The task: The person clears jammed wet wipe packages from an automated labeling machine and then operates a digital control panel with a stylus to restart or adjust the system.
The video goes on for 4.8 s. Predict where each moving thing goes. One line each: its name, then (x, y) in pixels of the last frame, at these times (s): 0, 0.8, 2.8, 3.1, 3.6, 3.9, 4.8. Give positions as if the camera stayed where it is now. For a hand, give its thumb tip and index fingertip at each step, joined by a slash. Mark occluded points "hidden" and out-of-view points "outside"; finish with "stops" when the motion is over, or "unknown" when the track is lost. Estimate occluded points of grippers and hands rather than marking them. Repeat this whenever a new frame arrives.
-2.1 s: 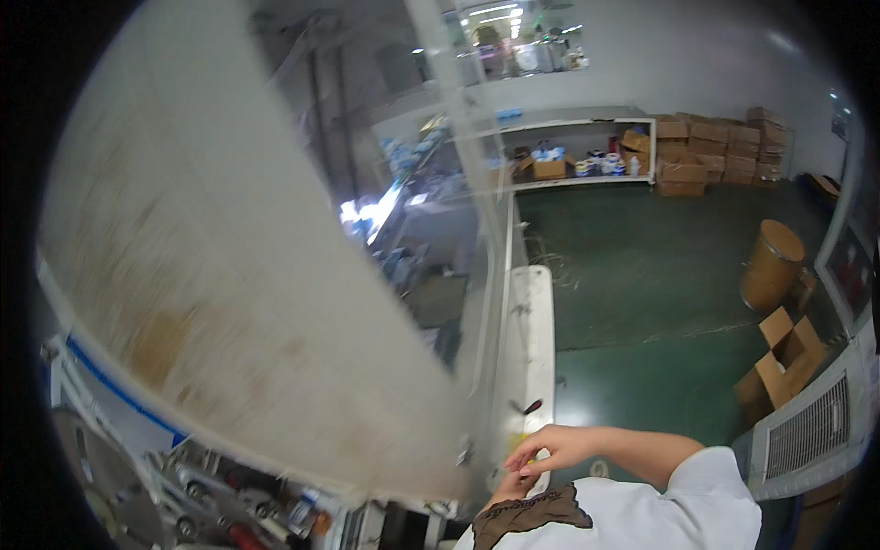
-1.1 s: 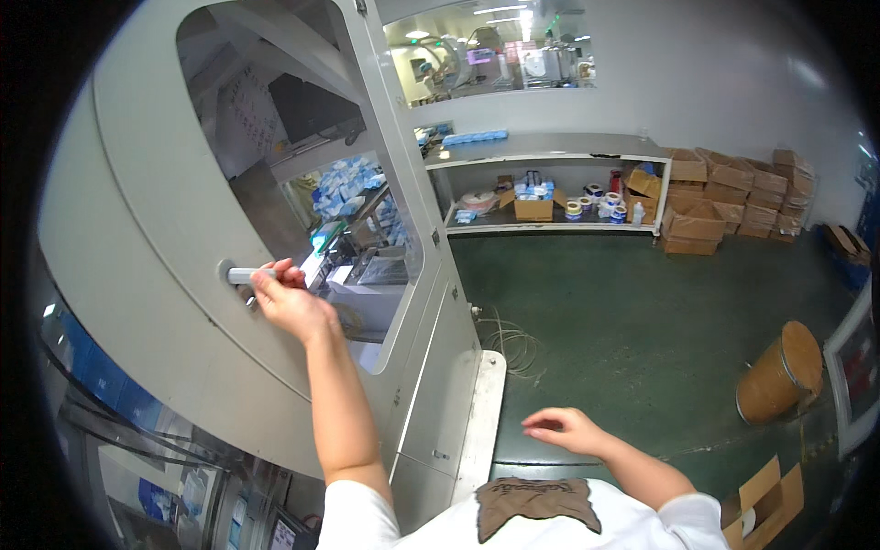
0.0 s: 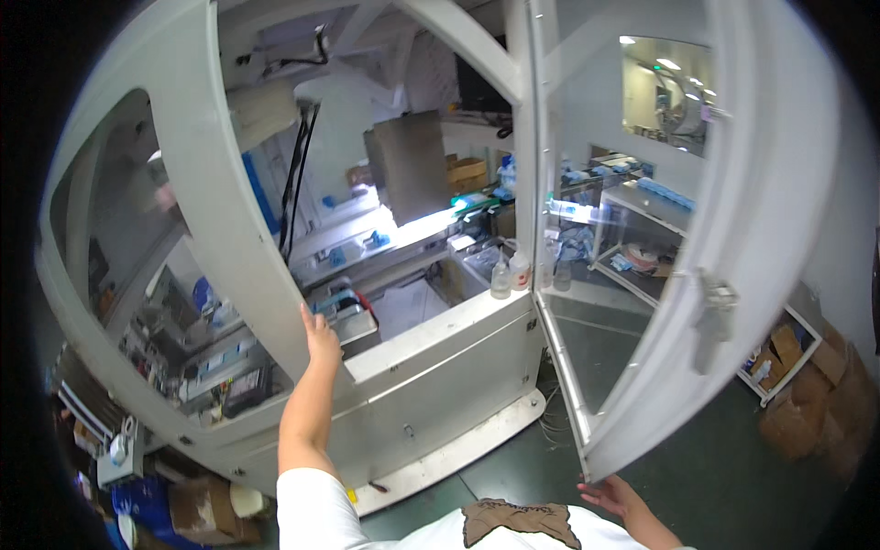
white windowed machine door with latch handle: (646, 234) (551, 260) stops
white windowed machine door: (165, 261) hidden (145, 454) stops
handheld touchscreen control pendant: (247, 389) (247, 389) (246, 407) stops
left hand: (339, 355)/(327, 336) outside (245, 443)/(251, 434) stops
right hand: (599, 472)/(588, 471) (348, 411)/(348, 414) (257, 396)/(257, 393) (256, 394)/(256, 392) (258, 402)/(257, 400) stops

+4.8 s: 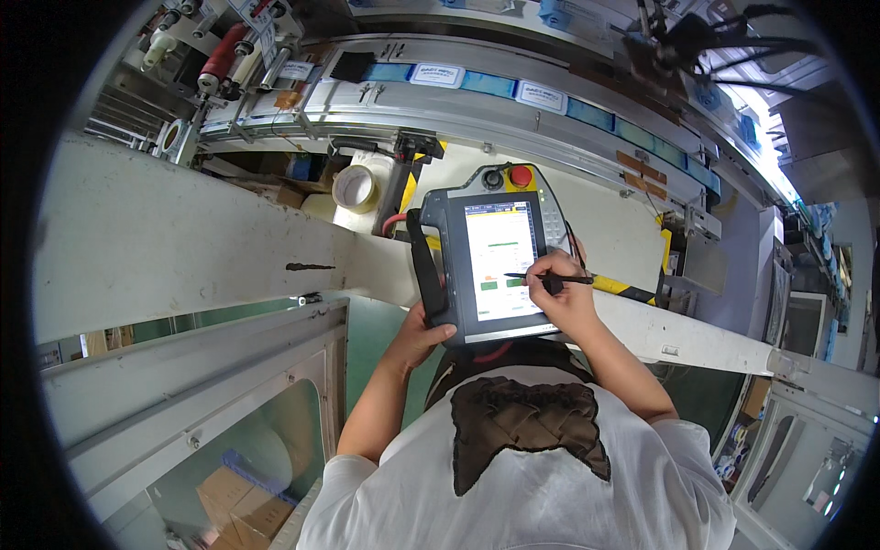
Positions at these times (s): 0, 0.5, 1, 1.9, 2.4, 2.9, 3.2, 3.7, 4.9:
handheld touchscreen control pendant: (495, 257) (494, 255) (493, 254) (519, 215) stops
thin black stylus: (549, 278) (561, 273) (621, 251) (610, 218) stops
blue and white baby wipes pack: hidden hidden hidden hidden hidden hidden hidden (669, 56) outside
left hand: (456, 330)/(453, 281) (455, 330)/(452, 281) (454, 326)/(450, 283) (511, 285)/(502, 297) (508, 188)/(492, 200) (512, 62)/(507, 65) (510, 45)/(503, 49) (523, 35)/(517, 40) (527, 7)/(530, 8)
right hand: (536, 277)/(539, 277) (545, 273)/(551, 274) (630, 245)/(615, 244) (644, 275)/(647, 277) (644, 278)/(647, 281) (645, 283)/(648, 286) (647, 288)/(651, 290) (648, 294)/(651, 298) (643, 295)/(649, 293)

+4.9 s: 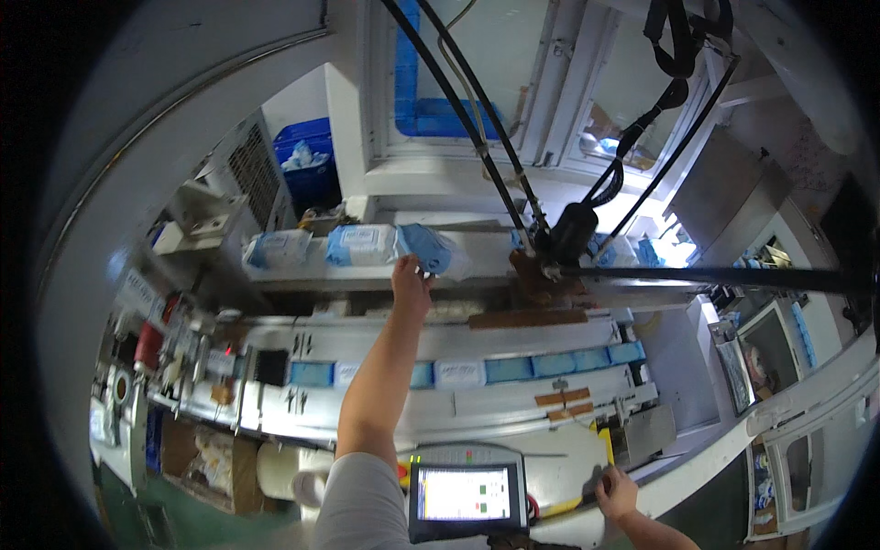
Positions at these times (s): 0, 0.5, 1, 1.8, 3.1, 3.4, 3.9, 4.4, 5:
blue and white baby wipes pack: (430, 250) (562, 548) outside outside (368, 289) (363, 224) (297, 226) (297, 226) hidden
blue and white baby wipes pack: hidden hidden hidden hidden hidden hidden (486, 228) (486, 228) (377, 398)
left hand: (414, 257)/(417, 256) (431, 520)/(448, 492) outside/(482, 541) outside (384, 264)/(395, 267) (358, 230)/(370, 238) (443, 247)/(443, 247) (471, 255)/(471, 260) (344, 403)/(344, 393)
right hand: (600, 484)/(606, 479) (608, 483)/(586, 427) outside outside (542, 519)/(549, 497) (554, 523)/(552, 503) (549, 521)/(552, 504) (549, 521)/(550, 506) (547, 508)/(551, 487)

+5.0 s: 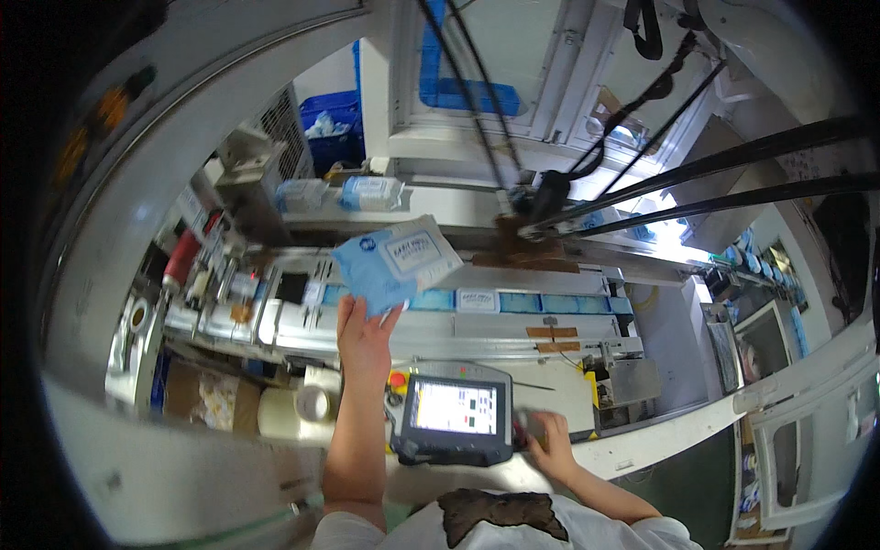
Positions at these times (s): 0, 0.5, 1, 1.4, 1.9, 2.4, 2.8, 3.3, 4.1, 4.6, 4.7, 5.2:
blue and white baby wipes pack: (399, 263) (505, 494) (550, 536) (550, 535) (544, 525) (515, 475) (432, 362) (459, 185) (332, 189) (332, 189) (332, 189) hidden
blue and white baby wipes pack: hidden hidden hidden hidden hidden hidden hidden hidden (517, 205) (467, 206) (439, 203) (500, 410)
left hand: (363, 299)/(363, 293) (433, 494)/(438, 458) (434, 525)/(441, 483) (428, 519)/(438, 480) (420, 513)/(430, 472) (436, 511)/(454, 448) (421, 368)/(407, 350) (457, 189)/(459, 194) (464, 199)/(464, 201) (449, 206)/(451, 207) (429, 204)/(430, 203) (404, 418)/(418, 385)
right hand: (533, 438)/(537, 414) (544, 486)/(528, 474) (555, 452)/(548, 443) (553, 436)/(544, 429) (538, 428)/(528, 421) (527, 424)/(520, 414) (526, 448)/(522, 431) (543, 461)/(542, 437) (541, 462)/(538, 445) (539, 463)/(537, 444) (537, 461)/(535, 441) (529, 440)/(525, 406)

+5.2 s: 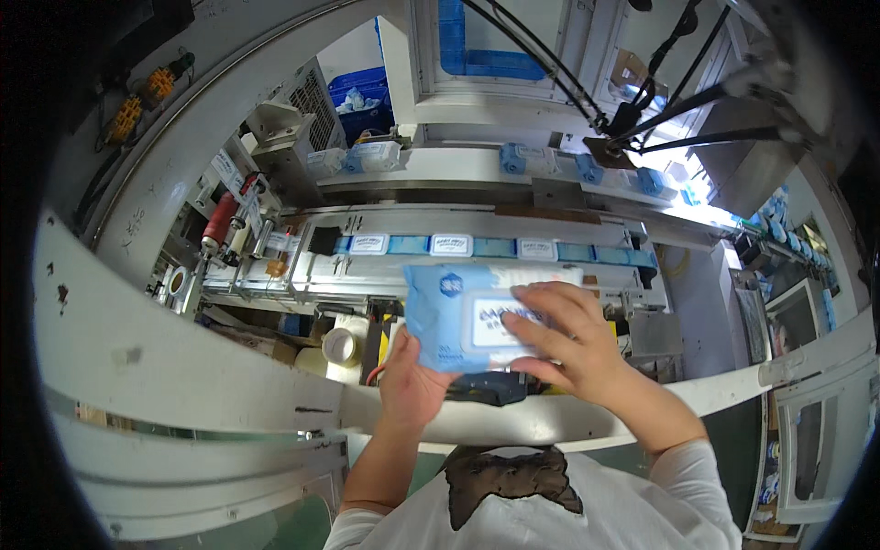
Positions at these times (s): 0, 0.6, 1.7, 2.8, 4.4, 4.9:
blue and white baby wipes pack: (495, 318) (555, 430) (441, 318) (407, 151) hidden hidden
blue and white baby wipes pack: hidden hidden hidden hidden (522, 374) (552, 394)
left hand: (411, 333)/(429, 305) (439, 431)/(466, 392) (418, 346)/(442, 318) (416, 150)/(395, 156) (462, 379)/(476, 368) (487, 384)/(506, 380)
right hand: (531, 362)/(523, 319) (590, 352)/(585, 362) (476, 386)/(465, 355) (570, 403)/(565, 387) (567, 394)/(580, 344) (577, 434)/(571, 410)

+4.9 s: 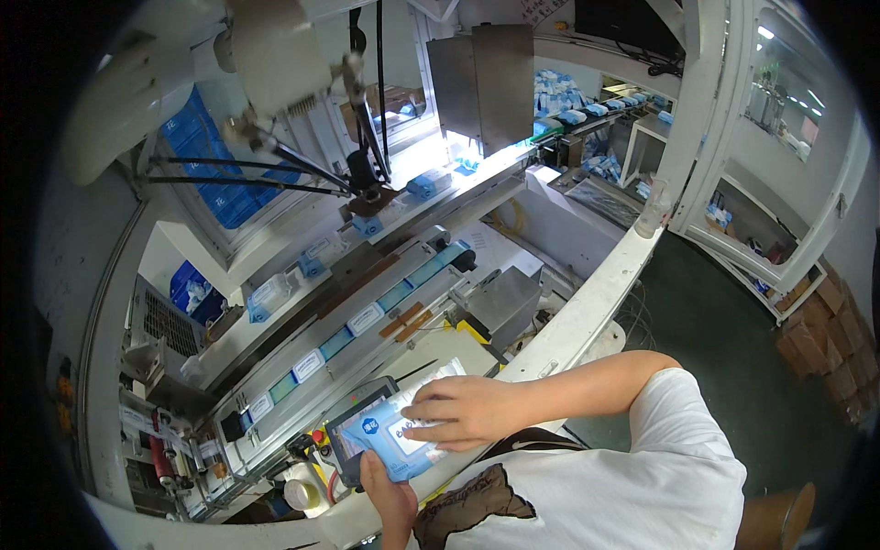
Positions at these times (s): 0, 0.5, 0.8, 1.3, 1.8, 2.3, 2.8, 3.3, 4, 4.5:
handheld touchscreen control pendant: (355, 423) (355, 423) (355, 423) (355, 423) (355, 423) (355, 423) (355, 423) (355, 423) (357, 432) (359, 442)
thin black stylus: (417, 370) (417, 370) (417, 370) (417, 370) (417, 370) (417, 370) (417, 370) (417, 370) (413, 372) (421, 393)
blue and white baby wipes pack: (406, 429) (209, 488) (205, 483) (204, 455) (237, 437) (187, 421) (223, 339) (254, 302) (190, 363) (190, 363)
left hand: (364, 455)/(379, 442) (346, 476)/(360, 455) (344, 483)/(353, 455) (337, 478)/(349, 448) (327, 474)/(346, 444) (313, 504)/(328, 427) (259, 344)/(264, 343) (268, 299)/(275, 306) (388, 463)/(399, 466) (401, 447)/(393, 447)
right hand: (442, 444)/(409, 434) (356, 383)/(377, 390) (346, 388)/(367, 394) (333, 369)/(358, 380) (323, 364)/(345, 377) (310, 392)/(309, 381) (446, 403)/(432, 387) (480, 410)/(465, 400) (440, 376)/(424, 363) (444, 397)/(443, 388)

